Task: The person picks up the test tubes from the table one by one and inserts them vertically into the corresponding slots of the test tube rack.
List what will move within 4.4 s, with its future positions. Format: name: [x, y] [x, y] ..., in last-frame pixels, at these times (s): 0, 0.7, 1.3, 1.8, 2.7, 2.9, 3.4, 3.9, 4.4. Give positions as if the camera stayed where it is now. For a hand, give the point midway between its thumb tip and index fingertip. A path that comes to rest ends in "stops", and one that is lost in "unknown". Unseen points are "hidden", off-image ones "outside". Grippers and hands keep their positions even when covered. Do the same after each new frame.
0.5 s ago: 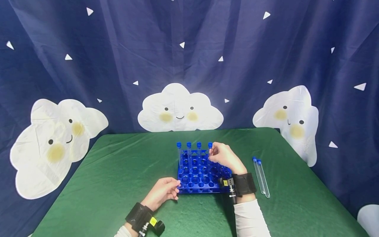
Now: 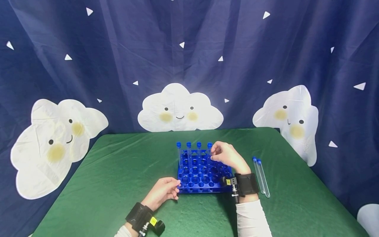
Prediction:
clear test tube with blue cap: [258, 175] [258, 175] [258, 173] [254, 173] [252, 164] [253, 162] [248, 154] [228, 149] [220, 153]
right hand: [213, 156] [253, 151] [256, 163] [254, 167] [253, 159] [253, 154] [250, 143] [232, 142] [224, 145]

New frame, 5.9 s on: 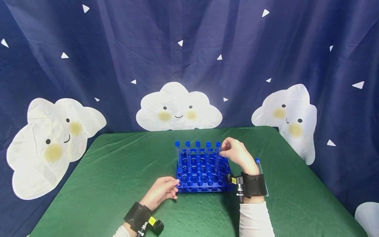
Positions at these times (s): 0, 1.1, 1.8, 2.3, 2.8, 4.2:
clear test tube with blue cap: [262, 174] [261, 175] [259, 174] [256, 165] [247, 154] hidden
right hand: [223, 152] [258, 165] [259, 168] [256, 156] [248, 143] unknown

